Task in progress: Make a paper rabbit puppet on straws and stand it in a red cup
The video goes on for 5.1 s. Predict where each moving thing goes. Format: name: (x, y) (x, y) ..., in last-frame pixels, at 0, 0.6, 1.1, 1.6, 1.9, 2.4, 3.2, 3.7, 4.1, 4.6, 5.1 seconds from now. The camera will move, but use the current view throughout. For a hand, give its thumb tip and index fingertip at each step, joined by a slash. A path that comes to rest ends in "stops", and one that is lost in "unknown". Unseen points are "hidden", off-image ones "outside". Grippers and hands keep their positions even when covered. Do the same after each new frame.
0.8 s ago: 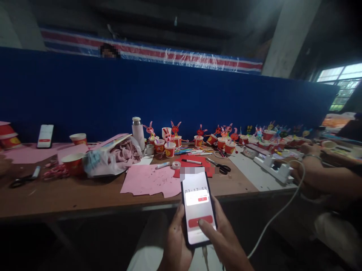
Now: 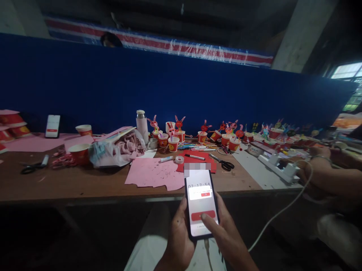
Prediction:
black smartphone with charging cable: (201, 202) (202, 202) (206, 204) (206, 206) (206, 207) (206, 207) (204, 208) (207, 207) (206, 208) (205, 209) (204, 211)
left hand: (190, 197)/(199, 193) (188, 198)/(198, 192) (192, 199)/(195, 193) (205, 201)/(201, 191) (195, 200)/(193, 200) (199, 201)/(197, 199) (207, 205)/(201, 196) (204, 205)/(201, 193) (205, 203)/(201, 195) (197, 202)/(196, 200) (197, 204)/(194, 201)
right hand: (205, 211)/(207, 188) (205, 212)/(207, 190) (208, 216)/(212, 194) (209, 217)/(213, 196) (208, 219)/(212, 196) (209, 220)/(212, 197) (208, 221)/(211, 197) (211, 219)/(214, 197) (209, 220)/(213, 198) (209, 221)/(212, 200) (207, 223)/(211, 200)

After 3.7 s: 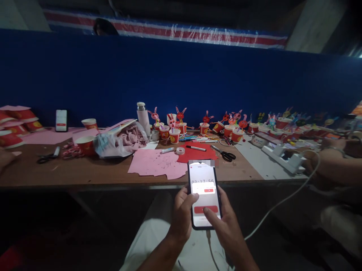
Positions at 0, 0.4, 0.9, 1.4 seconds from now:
left hand: (199, 192)/(198, 181) (201, 190)/(199, 183) (194, 190)/(194, 187) (194, 191)/(192, 188)

